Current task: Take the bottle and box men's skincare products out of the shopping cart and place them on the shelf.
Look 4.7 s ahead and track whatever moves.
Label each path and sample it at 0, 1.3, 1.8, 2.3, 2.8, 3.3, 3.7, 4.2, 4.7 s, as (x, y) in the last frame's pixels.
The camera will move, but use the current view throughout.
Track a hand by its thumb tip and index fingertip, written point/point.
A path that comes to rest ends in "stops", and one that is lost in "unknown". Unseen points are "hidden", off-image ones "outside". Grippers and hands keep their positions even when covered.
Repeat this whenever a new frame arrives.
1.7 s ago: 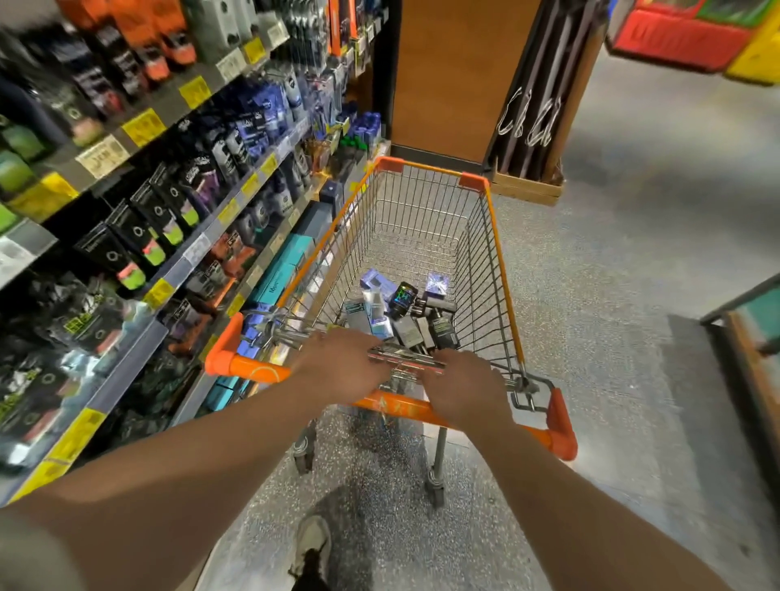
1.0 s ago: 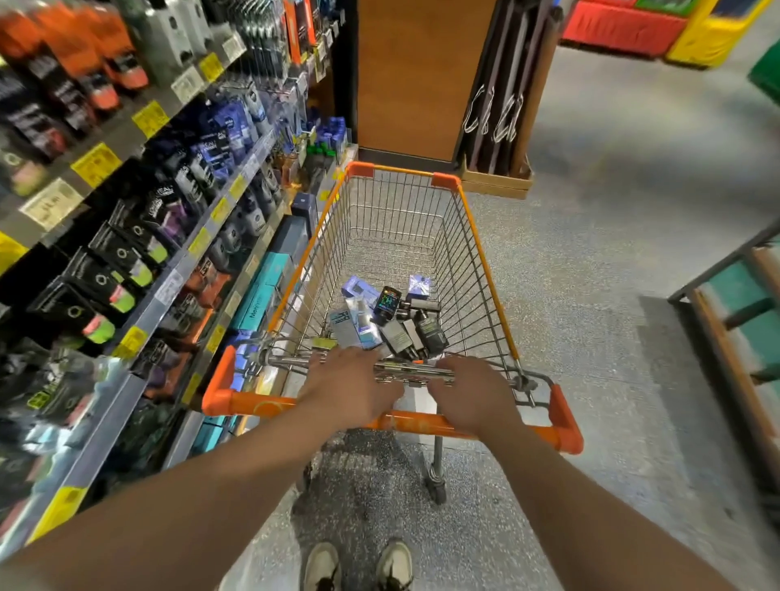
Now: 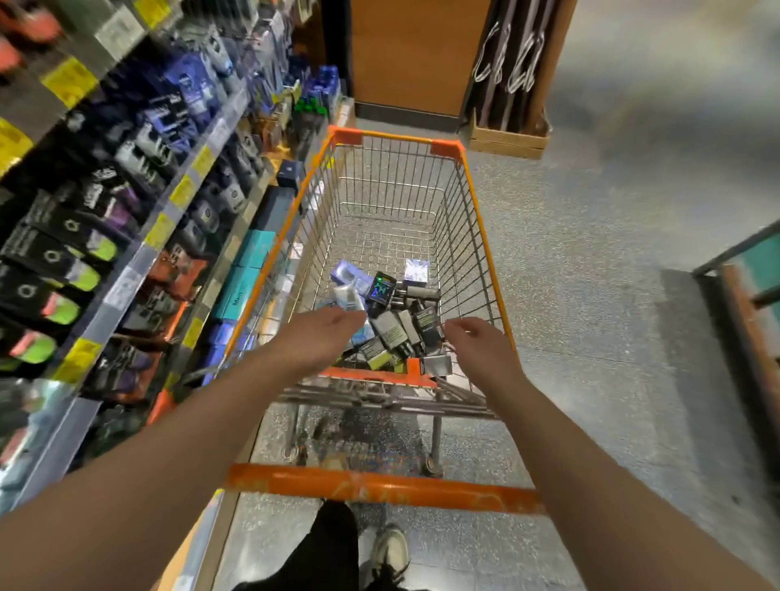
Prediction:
black pump bottle with green O2 label: (428, 325) (424, 321) (424, 322) (401, 289) (368, 202) (163, 99) outside hidden hidden
left hand: (365, 307)/(355, 307) (381, 307)/(377, 324) (369, 311)/(367, 324) (377, 284)/(379, 294) (365, 192)/(368, 174) (132, 97)/(95, 27) outside unknown
right hand: (448, 321)/(446, 320) (415, 328)/(430, 314) (420, 331)/(430, 312) (389, 284)/(409, 271) (384, 194)/(370, 165) (187, 48)/(134, 25) outside unknown

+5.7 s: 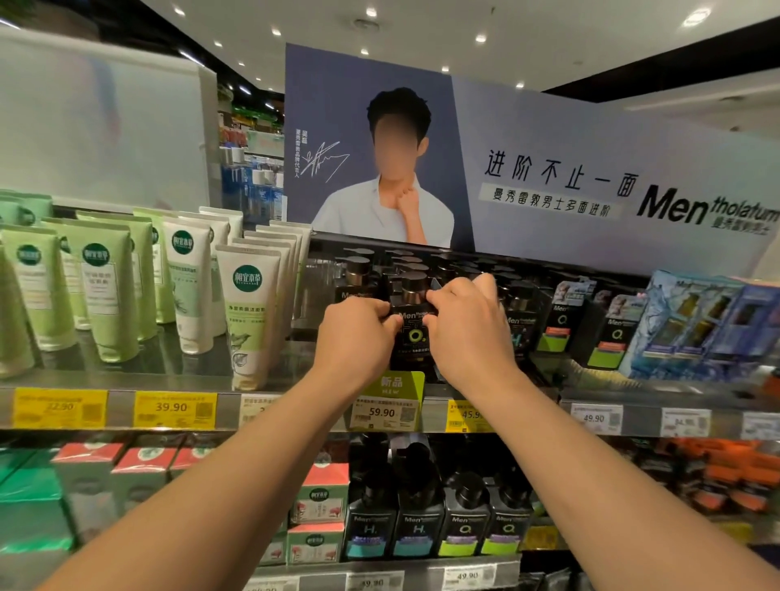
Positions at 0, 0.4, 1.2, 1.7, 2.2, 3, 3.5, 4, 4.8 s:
left hand: (397, 311)/(389, 304) (398, 310)/(389, 296) (369, 320)/(338, 289) (375, 317)/(360, 300) (374, 311)/(360, 279) outside outside outside outside
right hand: (427, 308)/(430, 290) (429, 310)/(437, 295) (427, 315)/(435, 294) (432, 328)/(440, 301) (453, 348)/(460, 323) outside unknown

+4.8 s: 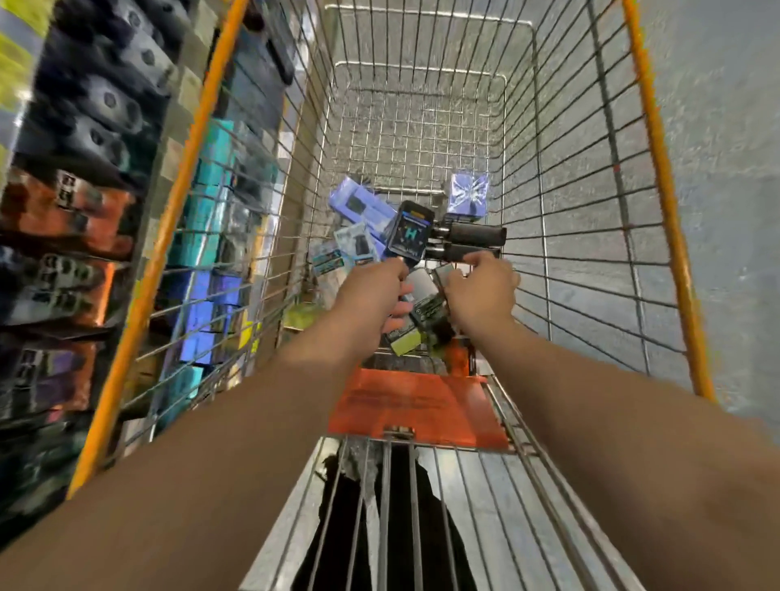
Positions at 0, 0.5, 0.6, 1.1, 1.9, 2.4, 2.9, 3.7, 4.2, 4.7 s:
black pump bottle with green O2 label: (463, 253) (463, 253) (463, 253) (462, 253) (439, 232) (473, 166) hidden hidden hidden hidden
left hand: (403, 271)/(410, 276) (408, 287)/(410, 292) (408, 286)/(413, 294) (408, 295)/(410, 298) (428, 277)/(431, 275) (454, 215)/outside unknown
right hand: (454, 268)/(467, 259) (460, 260)/(474, 228) (463, 263)/(467, 231) (467, 263)/(458, 237) (428, 248)/(454, 232) (519, 113)/(577, 34) unknown

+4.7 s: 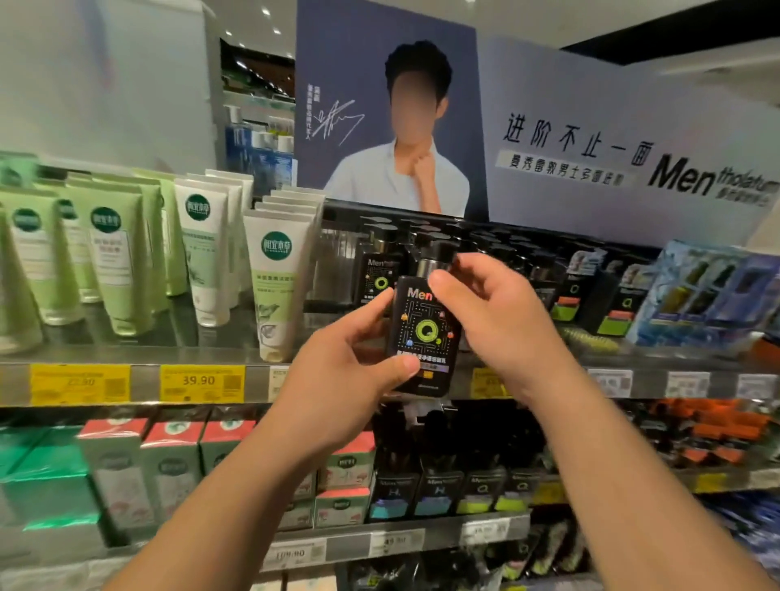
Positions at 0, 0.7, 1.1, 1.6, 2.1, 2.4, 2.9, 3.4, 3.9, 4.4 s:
black pump bottle with green O2 label: (425, 327) (399, 256) (383, 271) (388, 283) (387, 284) (387, 283) (388, 283) (395, 282) (390, 288) (390, 288)
left hand: (404, 366)/(391, 291) (410, 295)/(424, 250) (398, 300)/(393, 277) (401, 291)/(396, 270) (393, 287)/(361, 240) (395, 291)/(379, 252) (400, 289)/(394, 273) (404, 289)/(400, 267) (426, 292)/(382, 230) (512, 345)/(462, 268)
right hand: (432, 272)/(428, 273) (381, 204)/(381, 188) (362, 226)/(361, 211) (372, 243)/(370, 226) (399, 201)/(380, 205) (388, 213)/(379, 216) (382, 209)/(383, 218) (419, 211)/(413, 218) (443, 252)/(437, 245) (553, 338)/(545, 325)

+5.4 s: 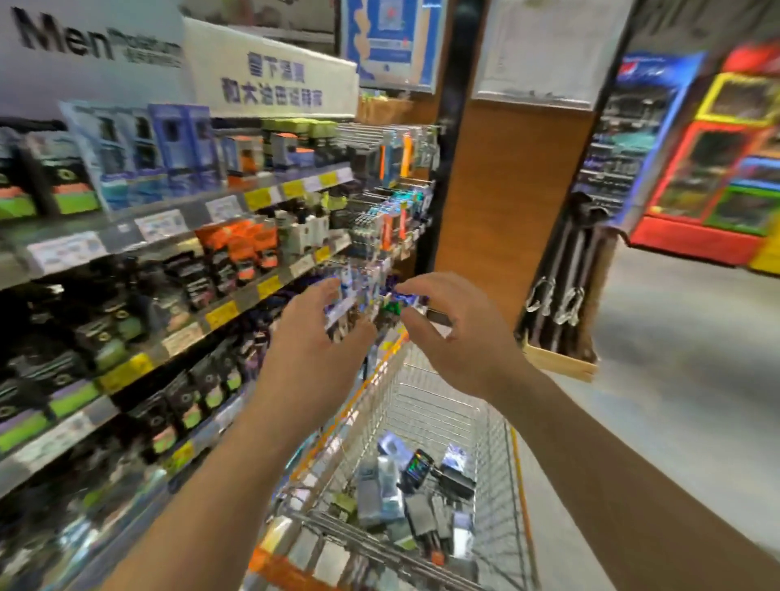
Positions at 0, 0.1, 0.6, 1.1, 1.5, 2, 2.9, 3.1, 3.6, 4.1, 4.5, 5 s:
black pump bottle with teal H2 label: (417, 468) (417, 468) (417, 468) (417, 468) (417, 468) (414, 465) (407, 452) (410, 426) (410, 356) (361, 319) (248, 293) outside
left hand: (365, 318)/(344, 276) (392, 324)/(365, 284) (427, 324)/(415, 298) (431, 368)/(430, 365) (416, 433)/(417, 438) (398, 464)/(399, 471) (399, 453)/(405, 456) (395, 424)/(400, 425) (404, 376)/(410, 356) (361, 323)/(359, 309) (239, 300)/(240, 279) outside
right hand: (403, 306)/(395, 288) (428, 312)/(422, 295) (444, 321)/(442, 295) (456, 372)/(461, 359) (445, 424)/(446, 427) (419, 480)/(417, 453) (392, 455)/(413, 454) (395, 426)/(411, 434) (398, 352)/(414, 357) (377, 297)/(372, 311) (265, 282)/(266, 282) outside

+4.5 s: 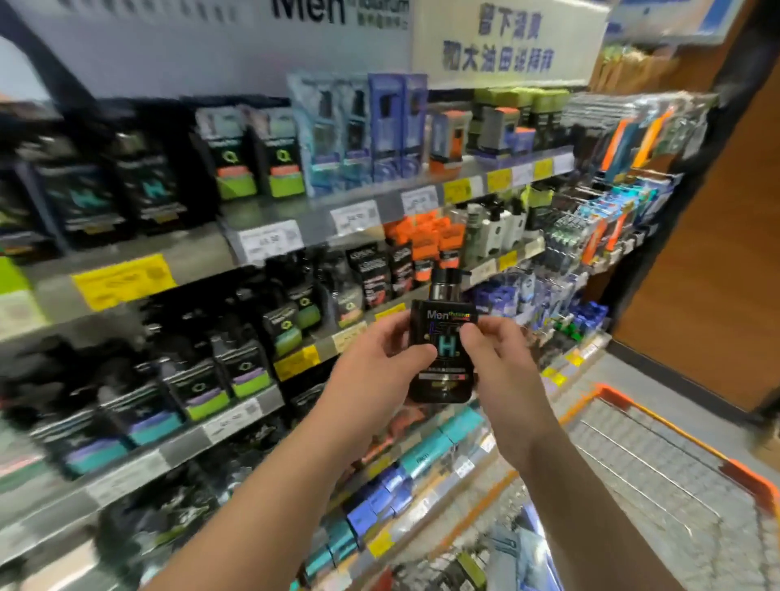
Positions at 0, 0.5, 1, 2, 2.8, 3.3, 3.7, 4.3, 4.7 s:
black pump bottle with teal H2 label: (442, 344) (164, 278) (44, 195) (96, 199) (103, 198) (93, 196) (87, 197) (78, 192) (78, 192)
left hand: (427, 347)/(434, 318) (137, 284)/(146, 246) outside outside outside outside outside (37, 232)/(39, 209) (192, 290)/(197, 276)
right hand: (466, 327)/(465, 326) (190, 261)/(200, 252) (66, 204)/(65, 158) (93, 205)/(118, 164) (102, 205)/(133, 160) (46, 219)/(122, 170) (40, 222)/(122, 164) (112, 237)/(160, 192) (236, 305)/(245, 279)

